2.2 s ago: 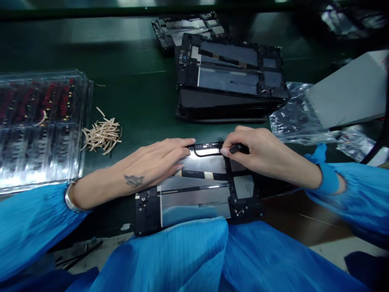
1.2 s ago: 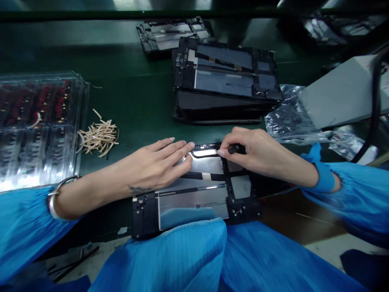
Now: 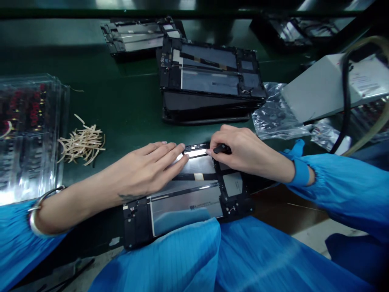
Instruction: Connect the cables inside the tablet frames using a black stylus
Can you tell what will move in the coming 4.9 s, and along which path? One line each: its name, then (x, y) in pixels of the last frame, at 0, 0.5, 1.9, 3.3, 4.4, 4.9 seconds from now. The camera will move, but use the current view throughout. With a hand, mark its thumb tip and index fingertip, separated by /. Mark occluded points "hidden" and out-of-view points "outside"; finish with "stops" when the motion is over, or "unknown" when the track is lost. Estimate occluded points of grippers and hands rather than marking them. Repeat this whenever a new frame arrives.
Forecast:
black tablet frame with silver panel: (187, 192) (183, 192) (314, 75) (199, 130) (172, 133) (170, 79)
black stylus-like tweezers: (222, 149) hidden hidden hidden (300, 240) (227, 133)
left hand: (169, 168)/(187, 158) (194, 150)/(198, 146) unknown
right hand: (211, 150)/(213, 153) (253, 259)/(186, 224) (355, 154)/(365, 138) unknown

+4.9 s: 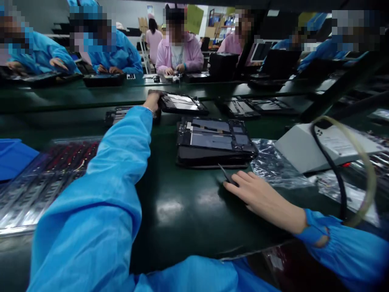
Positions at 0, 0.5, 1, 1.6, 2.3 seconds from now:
black tablet frame with silver panel: (185, 134) (186, 107) stops
black stylus-like tweezers: (230, 178) (213, 172) (122, 187) outside outside
pile of beige paper strips: (119, 177) (119, 177) (119, 177) (103, 190) (77, 208)
right hand: (241, 189)/(227, 185) (202, 176)/(189, 154) (115, 172)/(100, 141) (98, 183)/(115, 174) (83, 167)/(85, 169)

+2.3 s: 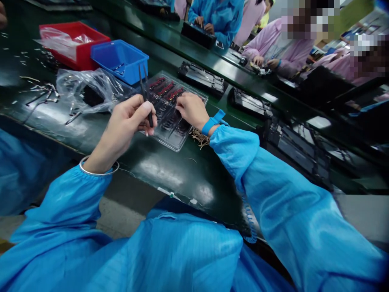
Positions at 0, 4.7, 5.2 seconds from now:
right hand: (177, 106)/(176, 109) (251, 279)/(239, 253) (260, 269)/(253, 261)

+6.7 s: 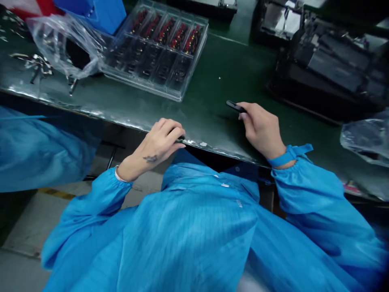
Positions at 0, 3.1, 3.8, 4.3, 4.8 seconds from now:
black stylus-like tweezers: (237, 107) hidden (383, 91) (375, 92) outside
clear plastic tray: (157, 49) (157, 49) (171, 48) (168, 40) hidden
left hand: (185, 143)/(185, 138) (229, 66)/(226, 67) (163, 66)/(160, 69) (158, 37)/(152, 38) unknown

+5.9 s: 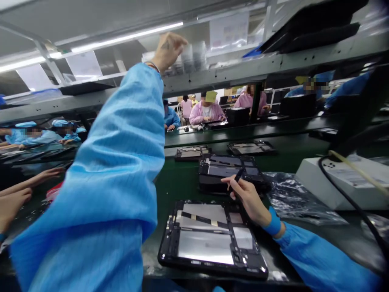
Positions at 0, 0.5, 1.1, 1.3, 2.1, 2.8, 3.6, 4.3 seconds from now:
black tablet frame with silver panel: (210, 238) (207, 228) (208, 244) stops
black stylus-like tweezers: (236, 178) (318, 208) (352, 224) (342, 219) (345, 220) (342, 221) (337, 218) hidden
left hand: (185, 46)/(184, 37) (194, 201)/(192, 205) (295, 217)/(294, 209) (291, 212)/(292, 211) (290, 208)/(289, 209) (290, 207)/(288, 207) (291, 208)/(288, 208) (381, 234)/(376, 237)
right hand: (229, 177)/(223, 179) (299, 199)/(295, 198) (327, 216)/(325, 212) (320, 211)/(317, 212) (326, 213)/(324, 214) (321, 214)/(319, 213) (320, 213)/(318, 212) outside

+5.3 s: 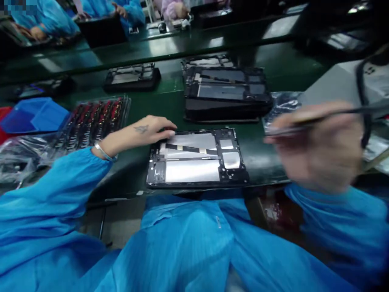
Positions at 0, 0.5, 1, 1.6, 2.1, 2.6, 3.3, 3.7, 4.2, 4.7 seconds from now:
black tablet frame with silver panel: (196, 158) (188, 164) (194, 168) stops
black stylus-like tweezers: (322, 120) (207, 113) (206, 117) (206, 119) (210, 112) (216, 115) (206, 118) (200, 120) (201, 123) hidden
left hand: (176, 131)/(178, 128) (175, 138)/(180, 141) (175, 139)/(181, 141) (176, 139)/(180, 139) (175, 140)/(181, 138) (115, 117)/(115, 116) (106, 114)/(110, 113) (111, 119)/(116, 117) (112, 121)/(114, 120) (160, 140)/(164, 140)
right hand: (272, 113)/(255, 117) (194, 120)/(198, 125) (194, 124)/(196, 128) (194, 126)/(196, 130) (196, 121)/(197, 124) (201, 119)/(202, 118) unknown

